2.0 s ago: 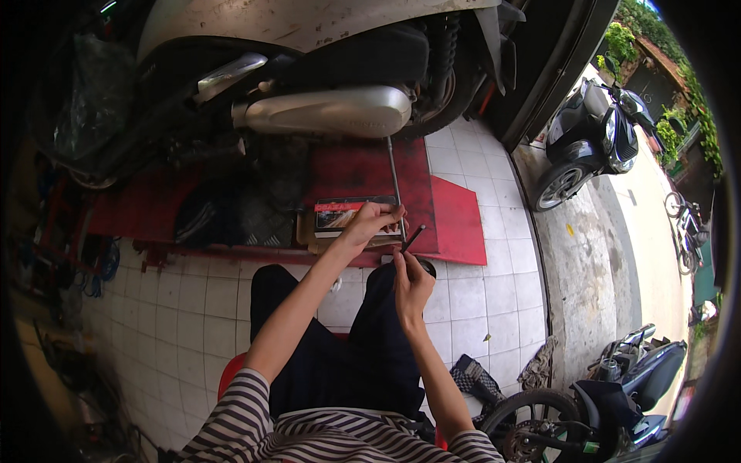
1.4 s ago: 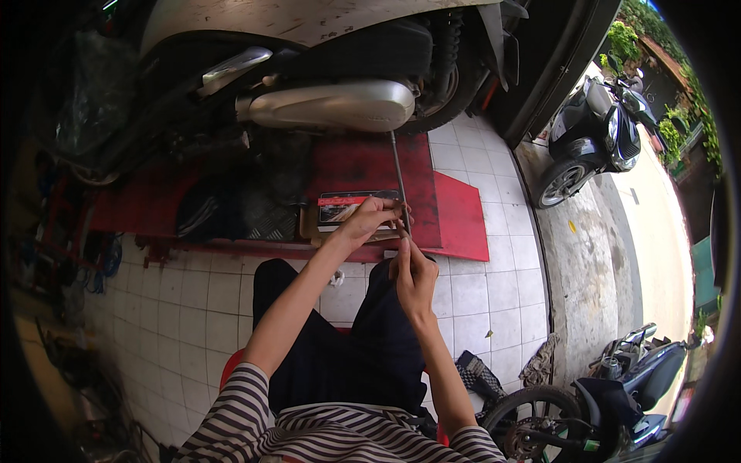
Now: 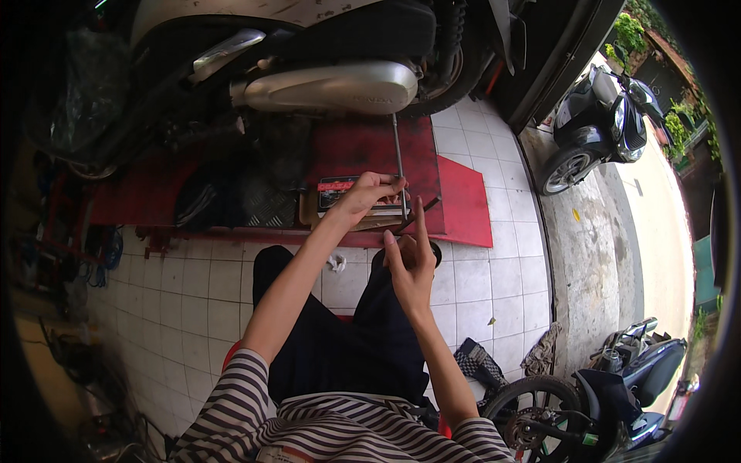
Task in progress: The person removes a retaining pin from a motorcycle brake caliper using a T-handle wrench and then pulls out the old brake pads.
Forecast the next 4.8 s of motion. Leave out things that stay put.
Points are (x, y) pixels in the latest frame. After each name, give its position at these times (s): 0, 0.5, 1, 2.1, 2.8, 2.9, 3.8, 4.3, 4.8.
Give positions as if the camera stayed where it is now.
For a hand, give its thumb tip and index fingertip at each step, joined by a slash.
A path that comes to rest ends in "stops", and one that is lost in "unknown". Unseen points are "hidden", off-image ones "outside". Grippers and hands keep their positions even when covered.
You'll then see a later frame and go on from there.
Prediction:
T-handle socket wrench: (402, 174) (400, 171) (371, 211) (424, 219) (458, 203) (453, 199) (445, 192) (426, 185) (416, 193)
small steel bolt: hidden hidden hidden hidden hidden hidden (283, 157) (308, 134) (310, 143)
left hand: (403, 181)/(406, 189) (403, 169)/(408, 179) (373, 224)/(376, 226) (347, 225)/(348, 212) (365, 217)/(359, 216) (360, 216)/(356, 217) (277, 161)/(279, 163) (299, 127)/(300, 134) (304, 133)/(301, 145)
right hand: (390, 233)/(416, 201) (386, 242)/(388, 217) (391, 239)/(382, 245) (457, 231)/(442, 238) (489, 229)/(472, 230) (487, 227)/(469, 228) (498, 222)/(482, 225) (497, 224)/(478, 228) (495, 223)/(473, 231)

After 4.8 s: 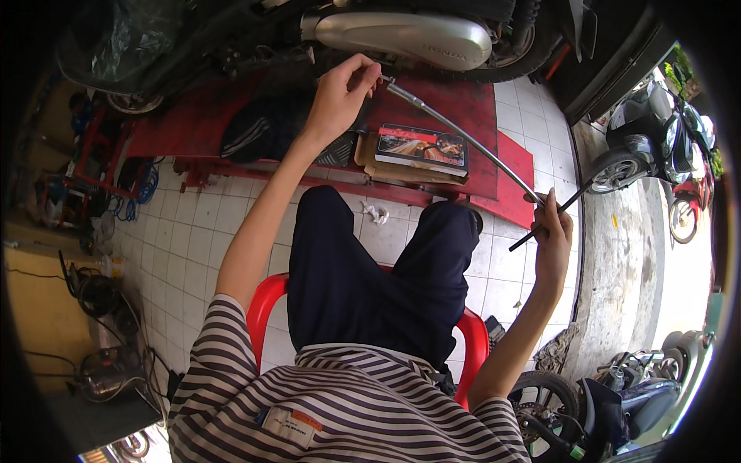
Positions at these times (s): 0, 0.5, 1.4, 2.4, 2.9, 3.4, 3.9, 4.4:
T-handle socket wrench: (482, 148) (481, 149) (359, 196) (326, 271) (351, 208) (368, 132) (371, 119) (352, 115)
small steel bolt: (386, 79) (381, 87) (296, 146) (320, 191) (351, 110) (352, 48) hidden hidden
left hand: (381, 68)/(375, 81) (379, 73)/(372, 85) (299, 144)/(314, 147) (317, 198)/(333, 210) (349, 117)/(367, 129) (361, 54)/(377, 68) (359, 52)/(376, 61) (333, 179)/(343, 177)
right hand: (553, 192)/(530, 196) (549, 195)/(528, 198) (398, 233)/(392, 229) (330, 338)/(319, 313) (345, 278)/(339, 273) (360, 200)/(357, 194) (360, 174)/(360, 176) (348, 157)/(359, 142)

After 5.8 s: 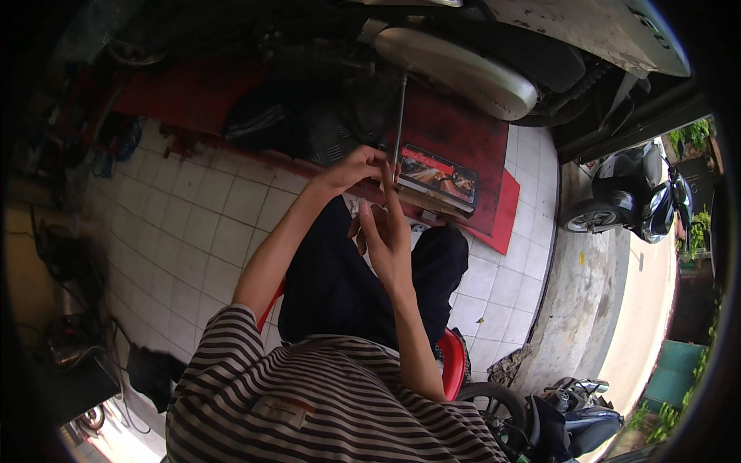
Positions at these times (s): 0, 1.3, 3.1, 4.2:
T-handle socket wrench: (399, 130) (399, 136) (392, 176) (434, 272)
left hand: (395, 170)/(398, 175) (399, 156)/(399, 168) (406, 176)/(395, 187) (410, 217)/(411, 201)
right hand: (362, 205)/(388, 166) (351, 218)/(382, 194) (380, 258)/(424, 220) (447, 302)/(431, 314)

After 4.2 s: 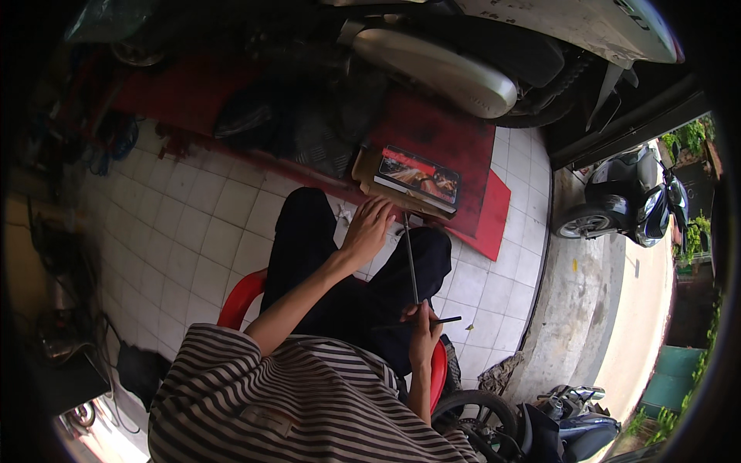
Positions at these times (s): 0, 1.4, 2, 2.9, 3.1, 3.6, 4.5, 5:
T-handle socket wrench: (412, 272) (450, 268) (410, 265) (412, 295) (416, 291) (426, 285) (433, 292) (432, 291)
small steel bolt: hidden hidden (298, 226) (312, 228) (319, 222) (339, 217) (341, 237) (340, 238)
left hand: (388, 216)/(391, 201) (392, 199)/(386, 195) (294, 224)/(301, 233) (312, 212)/(300, 228) (317, 205)/(306, 221) (339, 205)/(324, 215) (334, 230)/(328, 227) (334, 229)/(329, 225)
right hand: (426, 302)/(409, 314) (470, 297)/(453, 307) (467, 298)/(449, 306) (489, 328)/(481, 329) (491, 325)/(485, 328) (503, 327)/(493, 328) (513, 325)/(498, 329) (510, 321)/(496, 326)

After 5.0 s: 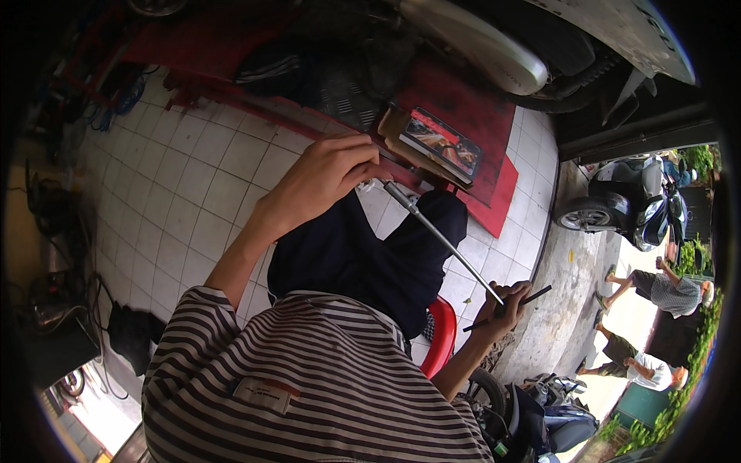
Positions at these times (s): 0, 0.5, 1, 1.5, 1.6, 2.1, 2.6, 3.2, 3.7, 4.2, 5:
T-handle socket wrench: (453, 250) (420, 245) (390, 238) (358, 229) (353, 228) (340, 229) (359, 207) (370, 192) (369, 187) (381, 173) (437, 194)
small steel bolt: (381, 181) (360, 158) (339, 136) (327, 159) (328, 157) (335, 155) (371, 126) (368, 106) (384, 100) (391, 78) (358, 132)
left hand: (376, 170)/(371, 166) (372, 147)/(365, 168) (354, 137)/(357, 155) (333, 161)/(340, 178) (329, 156)/(336, 173) (335, 159)/(344, 178) (368, 133)/(385, 152) (366, 117)/(381, 134) (378, 112)/(391, 131) (378, 90)/(402, 115) (356, 121)/(355, 123)
right hand: (526, 287)/(513, 291) (467, 297)/(466, 294) (418, 302)/(423, 296) (372, 267)/(367, 269) (364, 271)/(361, 271) (319, 303)/(330, 257) (328, 274)/(341, 245) (347, 262)/(359, 238) (336, 258)/(349, 232) (352, 246)/(363, 224) (389, 246)/(402, 231)

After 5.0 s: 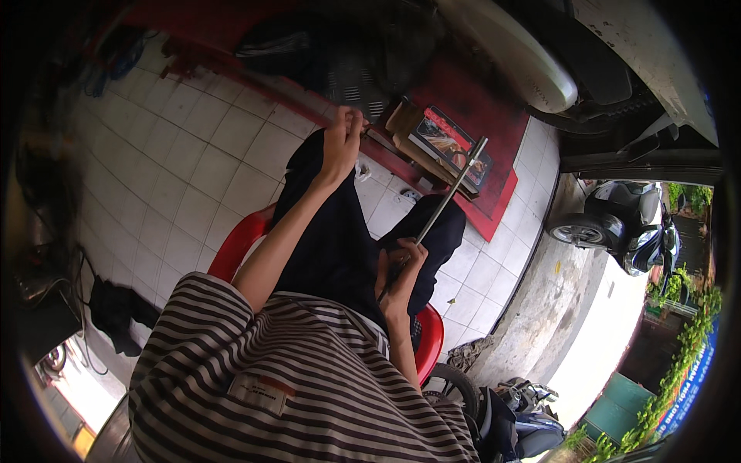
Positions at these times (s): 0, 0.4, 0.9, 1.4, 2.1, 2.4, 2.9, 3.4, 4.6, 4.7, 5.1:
T-handle socket wrench: (442, 205) (462, 226) (447, 216) (448, 223) (447, 221) (448, 220) (448, 226) (449, 225) (451, 224) (454, 224) (448, 190)
small steel bolt: (365, 125) hidden hidden hidden hidden hidden hidden (394, 24) hidden hidden hidden
left hand: (365, 113)/(363, 115) (348, 143)/(346, 141) (408, 5)/(407, 5) outside (393, 136)/(390, 123) (393, 128)/(387, 122) (392, 130)/(389, 121) (396, 27)/(397, 32) outside outside outside
right hand: (385, 253)/(402, 241) (429, 260)/(427, 252) (418, 251)/(413, 247) (416, 254)/(411, 251) (416, 250)/(412, 249) (417, 251)/(413, 249) (417, 252)/(413, 251) (417, 252)/(413, 251) (418, 252)/(414, 251) (419, 252)/(415, 251) (410, 238)/(406, 239)

